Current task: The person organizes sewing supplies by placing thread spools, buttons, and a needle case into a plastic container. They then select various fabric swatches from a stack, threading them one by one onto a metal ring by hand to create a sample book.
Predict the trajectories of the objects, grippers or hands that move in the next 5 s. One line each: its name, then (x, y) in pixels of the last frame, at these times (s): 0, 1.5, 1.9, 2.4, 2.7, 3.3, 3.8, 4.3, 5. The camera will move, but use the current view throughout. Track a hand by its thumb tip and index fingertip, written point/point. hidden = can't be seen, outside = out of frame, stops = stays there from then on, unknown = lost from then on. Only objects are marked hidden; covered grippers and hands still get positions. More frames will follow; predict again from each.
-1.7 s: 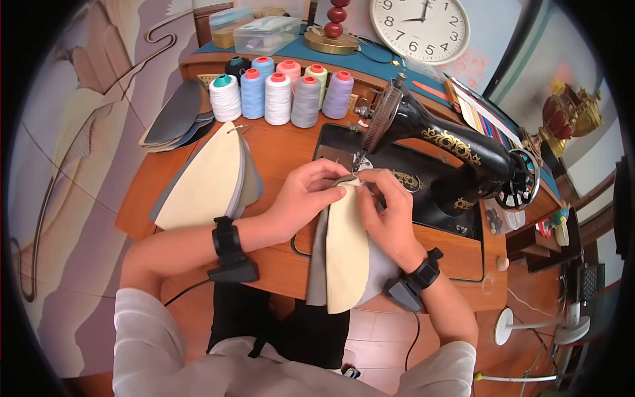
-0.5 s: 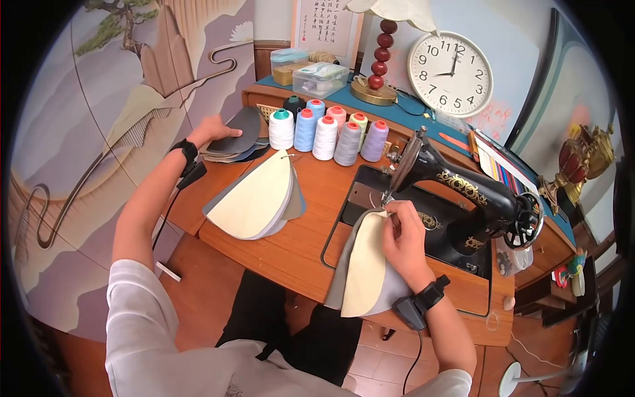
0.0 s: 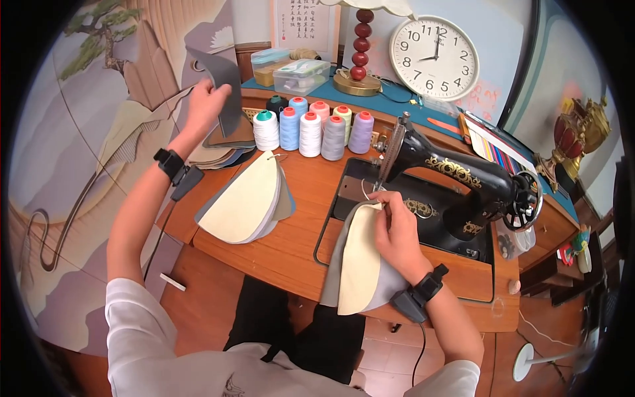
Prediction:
large slate-gray leather swatch: (227, 91) (328, 252) (326, 254) (324, 253) (324, 253) (323, 251) (323, 255) stops
left hand: (227, 89)/(222, 95) (353, 204)/(373, 190) (350, 205)/(371, 195) (349, 205)/(371, 192) (351, 208)/(369, 190) (354, 207)/(366, 191) (352, 192)/(357, 190) (355, 189)/(367, 195) (354, 185)/(370, 188)
right hand: (383, 212)/(377, 199) (383, 208)/(383, 198) (379, 210)/(380, 199) (377, 211)/(378, 202) (379, 209)/(380, 199) (379, 209)/(379, 200) (374, 212)/(373, 203) (374, 214)/(368, 208) (376, 210)/(377, 199)

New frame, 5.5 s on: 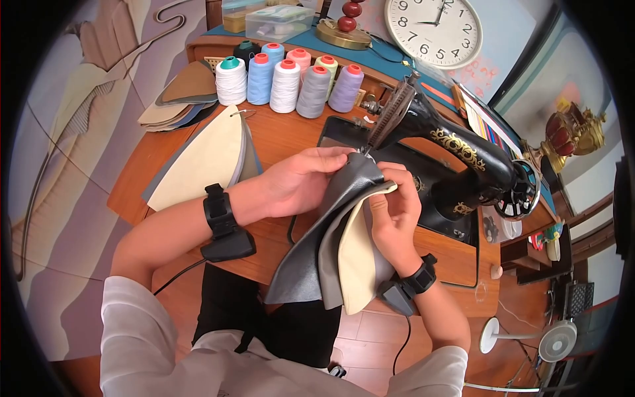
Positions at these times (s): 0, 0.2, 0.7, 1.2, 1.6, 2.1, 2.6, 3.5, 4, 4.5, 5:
cream and gray swatch bunch on metal ring: (357, 250) (357, 250) (357, 247) (356, 251) (355, 254) (358, 252) (359, 245) (362, 239) (359, 236) (357, 237) (357, 242)
large slate-gray leather swatch: (307, 246) (307, 246) (307, 246) (304, 249) (303, 253) (305, 251) (306, 241) (312, 227) (308, 233) stops
left hand: (340, 156)/(360, 153) (342, 157)/(360, 149) (348, 156)/(362, 153) (341, 158)/(355, 154) (344, 166)/(361, 168) (346, 170)/(356, 166) (351, 175)/(348, 156) (350, 175)/(351, 166) (350, 187)/(358, 161) (350, 185)/(360, 162) (357, 145)/(362, 127)
right hand: (369, 194)/(374, 178) (372, 189)/(376, 174) (377, 189)/(381, 170) (374, 195)/(372, 184) (371, 199)/(367, 190) (372, 193)/(370, 182) (378, 189)/(373, 156) (374, 176)/(386, 162) (369, 179)/(379, 165) (375, 180)/(377, 164) (375, 186)/(373, 170)

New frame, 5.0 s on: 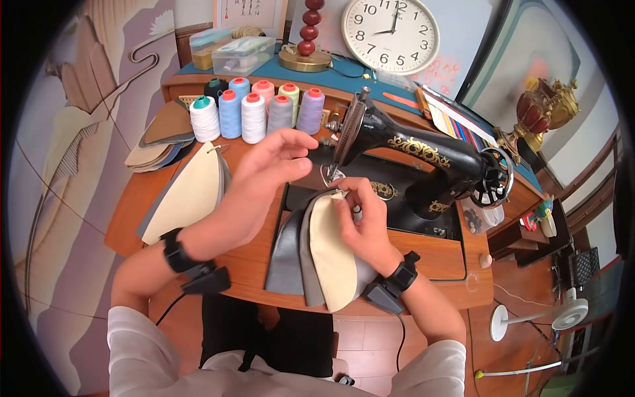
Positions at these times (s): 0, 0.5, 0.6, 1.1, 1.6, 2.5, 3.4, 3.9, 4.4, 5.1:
brown leather swatch: (168, 124) (168, 124) (168, 124) (168, 124) (168, 124) (168, 119) (314, 189) (270, 226) (292, 195) (321, 188)
left hand: (309, 167)/(314, 150) outside outside (361, 344)/(376, 348) (163, 114)/(155, 125) (156, 126)/(147, 122) (285, 202)/(297, 185) (286, 247)/(302, 223) (298, 193)/(315, 179) (328, 184)/(332, 180)

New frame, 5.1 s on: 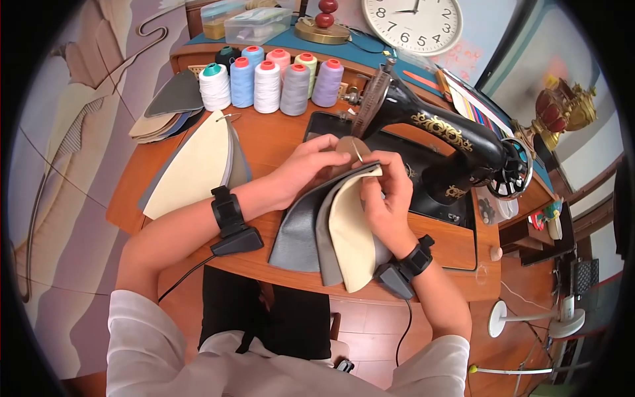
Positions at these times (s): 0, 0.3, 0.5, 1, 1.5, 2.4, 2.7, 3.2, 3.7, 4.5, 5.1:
brown leather swatch: (337, 162) (336, 160) (335, 161) (333, 156) (349, 153) (336, 166) (311, 178) (310, 179) (318, 176) hidden hidden
dark green-gray leather swatch: (177, 94) (177, 94) (177, 94) (177, 94) (177, 94) (177, 94) (177, 94) (177, 94) (179, 94) (326, 150) (321, 167)
left hand: (346, 157)/(350, 153) (338, 157)/(347, 143) (337, 158)/(348, 145) (342, 164)/(353, 140) (332, 162)/(342, 155) (334, 165)/(350, 158) (328, 119)/(333, 120) (172, 81)/(159, 89) (182, 99)/(161, 92) (305, 164)/(314, 152) (351, 143)/(347, 136)
right hand: (368, 174)/(365, 161) (367, 173)/(362, 161) (368, 176)/(361, 163) (369, 171)/(362, 157) (372, 163)/(370, 149) (368, 167)/(367, 152) (367, 165)/(366, 151) (365, 164)/(363, 152) (365, 166)/(361, 153) (368, 169)/(364, 153) (366, 172)/(362, 159)

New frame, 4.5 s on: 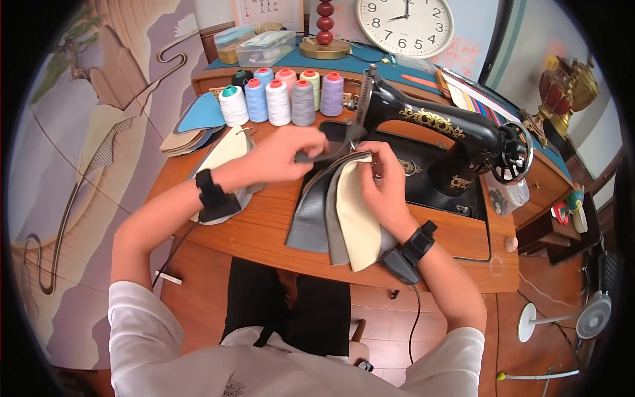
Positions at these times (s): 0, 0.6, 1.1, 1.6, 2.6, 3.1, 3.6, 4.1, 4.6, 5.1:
dark green-gray leather swatch: (325, 149) (325, 165) (318, 162) (319, 167) (327, 150) (331, 157) (317, 168) stops
left hand: (309, 162)/(316, 151) (346, 140)/(347, 137) (316, 155)/(340, 137) (320, 163)/(352, 141) (316, 166)/(345, 134) (319, 165)/(328, 165) (309, 152)/(315, 154) (229, 97)/(231, 107) (203, 108)/(187, 112) (202, 106)/(190, 107)
right hand: (366, 163)/(359, 149) (363, 166)/(357, 153) (362, 166)/(356, 154) (359, 174)/(352, 161) (364, 164)/(358, 152) (366, 162)/(363, 151) (367, 160)/(367, 138) (366, 162)/(359, 146) stops

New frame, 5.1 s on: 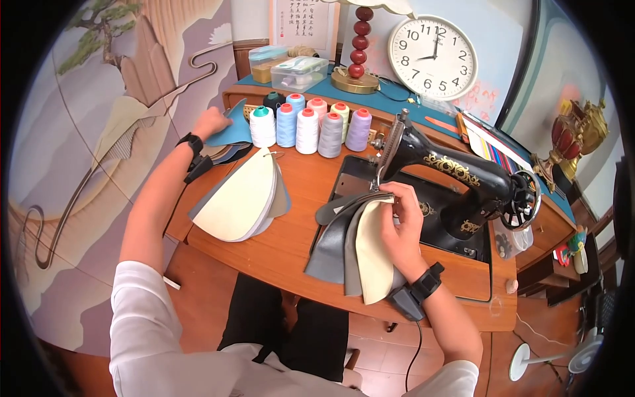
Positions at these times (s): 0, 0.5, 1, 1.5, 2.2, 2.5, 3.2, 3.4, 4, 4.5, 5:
blue leather swatch with gray back: (233, 128) (329, 151) (349, 183) (359, 190) (354, 191) (355, 196) (338, 202) (338, 202) (340, 203) (341, 203) (342, 210)
small charcoal leather swatch: hidden (232, 130) (232, 130) (232, 130) (232, 130) (232, 130) (232, 130) (232, 130) (233, 130) (275, 106) (366, 185)
left hand: (230, 121)/(218, 118) (305, 153)/(300, 149) (353, 175)/(354, 168) (360, 195)/(368, 183) (338, 194)/(361, 189) (334, 199)/(357, 198) (257, 128)/(273, 127) (223, 125)/(228, 122) (233, 135)/(212, 125) (273, 117)/(265, 112) (337, 181)/(336, 170)

